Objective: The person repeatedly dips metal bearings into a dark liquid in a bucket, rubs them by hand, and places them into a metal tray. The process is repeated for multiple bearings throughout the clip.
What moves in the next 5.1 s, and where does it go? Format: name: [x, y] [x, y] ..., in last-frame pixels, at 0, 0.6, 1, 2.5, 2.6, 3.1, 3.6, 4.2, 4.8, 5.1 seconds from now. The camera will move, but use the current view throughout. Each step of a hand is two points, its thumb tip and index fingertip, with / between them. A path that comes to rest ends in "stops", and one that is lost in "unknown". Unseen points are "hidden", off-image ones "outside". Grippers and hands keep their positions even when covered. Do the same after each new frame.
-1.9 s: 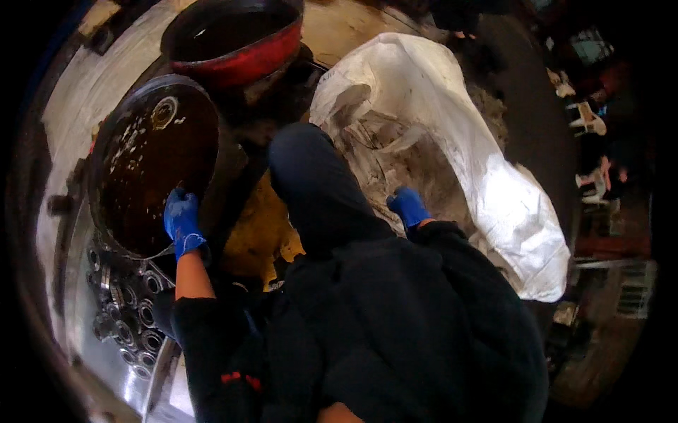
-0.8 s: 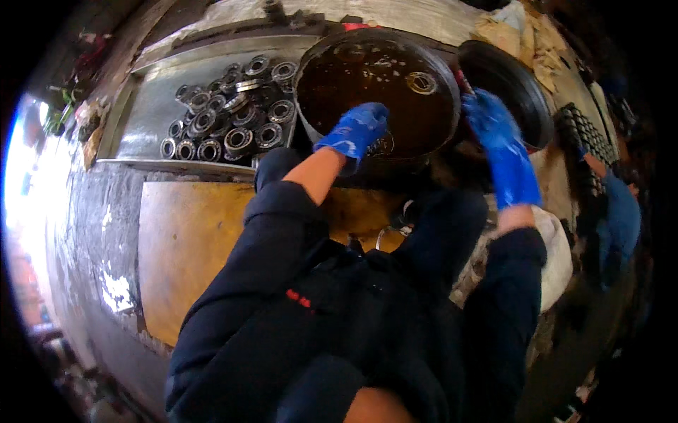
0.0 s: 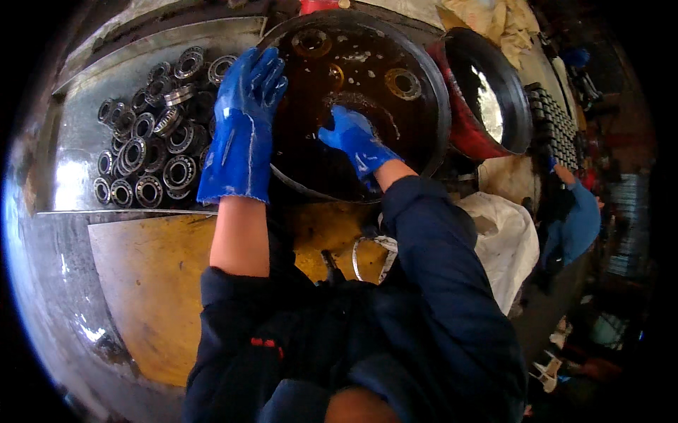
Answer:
left hand: [244, 61]/[256, 52] [244, 62]/[260, 52] [246, 63]/[263, 50] [262, 58]/[276, 47] [256, 60]/[270, 48] [255, 60]/[269, 49] [248, 60]/[264, 47] [257, 52]/[273, 41] [254, 53]/[275, 41] [247, 57]/[265, 43]
right hand: [321, 133]/[335, 109] [323, 145]/[335, 131] [336, 172]/[345, 156] [352, 161]/[347, 150] [347, 161]/[345, 151] [357, 163]/[355, 152] [355, 164]/[357, 153] [352, 157]/[356, 153] [348, 160]/[348, 150] [350, 167]/[349, 155]

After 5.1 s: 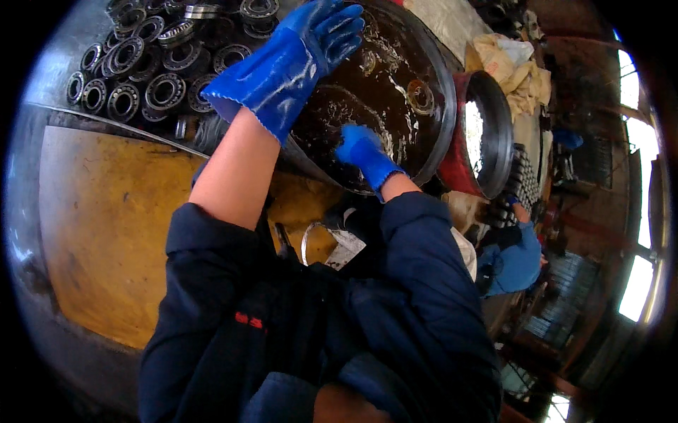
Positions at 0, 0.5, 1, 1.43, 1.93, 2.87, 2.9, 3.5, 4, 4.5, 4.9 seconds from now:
left hand: [328, 2]/[349, 1] [330, 2]/[351, 2] [356, 121]/[343, 90] [326, 127]/[318, 114] [323, 126]/[323, 105] [329, 129]/[327, 125] [322, 130]/[321, 126] [332, 127]/[328, 126] [336, 131]/[334, 119] stops
right hand: [343, 153]/[345, 141] [338, 147]/[343, 138] [335, 146]/[335, 135] [329, 128]/[326, 127] [330, 128]/[331, 126] [348, 138]/[350, 135] [344, 138]/[345, 134] [345, 150]/[340, 144] [342, 139]/[339, 134] stops

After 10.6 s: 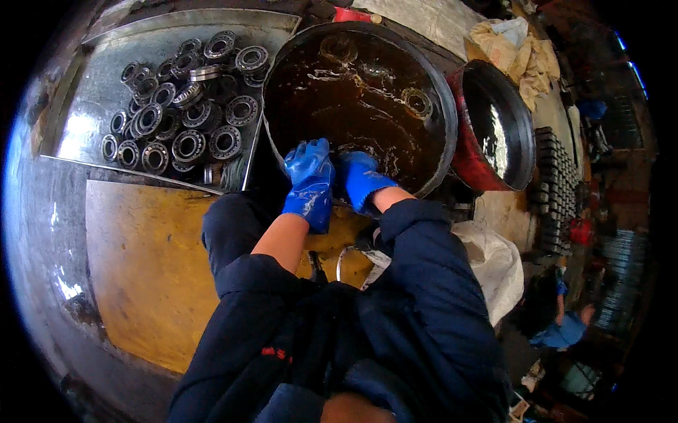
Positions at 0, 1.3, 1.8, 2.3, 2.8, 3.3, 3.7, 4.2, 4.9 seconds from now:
steel double-row roller bearing: hidden hidden hidden [355, 152] [392, 144] [402, 138] [393, 132] [371, 138] [363, 131]
left hand: [323, 151]/[325, 143] [317, 153]/[319, 144] [314, 151]/[316, 140] [320, 148]/[321, 138] [310, 148]/[312, 137] [317, 150]/[312, 136] [329, 116]/[326, 114] [344, 100]/[364, 110] [339, 101]/[364, 109]
right hand: [335, 169]/[339, 162] [333, 165]/[338, 162] [324, 169]/[327, 162] [360, 152]/[369, 147] [410, 155]/[400, 152] [417, 146]/[411, 140] [412, 143]/[404, 137] [400, 144]/[390, 136] [407, 132]/[392, 129]

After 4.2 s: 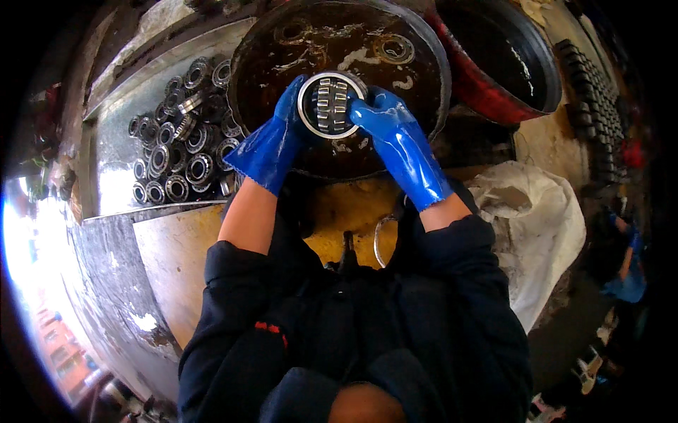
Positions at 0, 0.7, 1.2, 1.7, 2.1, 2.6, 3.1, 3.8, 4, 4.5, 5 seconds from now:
steel double-row roller bearing: [332, 105] [316, 102] [322, 101] [366, 87] [366, 83] [349, 95] [363, 95] [376, 87] [370, 92] [352, 99] [348, 103]
left hand: [297, 79]/[322, 79] [287, 83]/[314, 79] [294, 90]/[299, 80] [311, 72]/[332, 69] [317, 79]/[328, 65] [322, 79]/[335, 68] [337, 81]/[346, 69] [337, 80]/[341, 67] [331, 89]/[331, 71] [324, 87]/[328, 73] [334, 99]/[342, 92]
right hand: [350, 99]/[346, 95] [351, 83]/[342, 87] [344, 84]/[343, 80] [341, 119]/[333, 91] [338, 111]/[334, 87] [368, 76]/[347, 80] [385, 74]/[361, 77] [347, 115]/[345, 90] [344, 128]/[340, 99] [366, 70]/[350, 79] [371, 71]/[366, 77]

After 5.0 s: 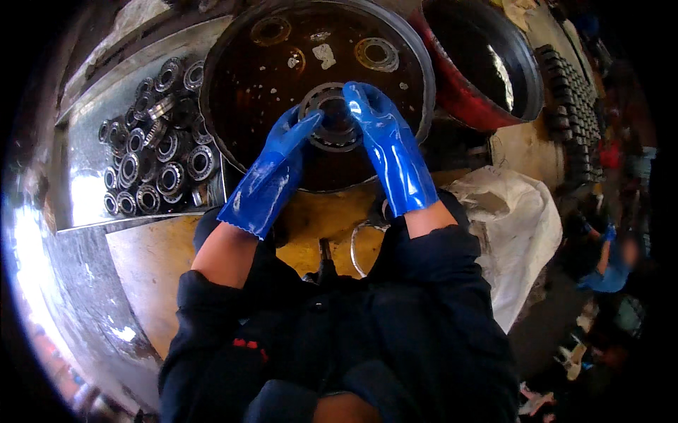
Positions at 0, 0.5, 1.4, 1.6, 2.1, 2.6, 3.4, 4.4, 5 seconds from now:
steel double-row roller bearing: [334, 116] [333, 133] [165, 123] hidden hidden hidden hidden hidden hidden
left hand: [320, 112]/[327, 103] [325, 128]/[334, 120] [158, 128]/[157, 116] [182, 102]/[178, 83] [168, 107]/[161, 90] [157, 99]/[164, 78] [158, 94]/[175, 76] [215, 79]/[218, 61] [199, 97]/[206, 78]
right hand: [360, 83]/[352, 88] [352, 108]/[348, 110] [312, 130]/[311, 125] [329, 134]/[334, 123] [340, 130]/[360, 114] [255, 93]/[263, 93] [300, 146]/[306, 145] [314, 152]/[326, 141] [317, 161]/[327, 151]

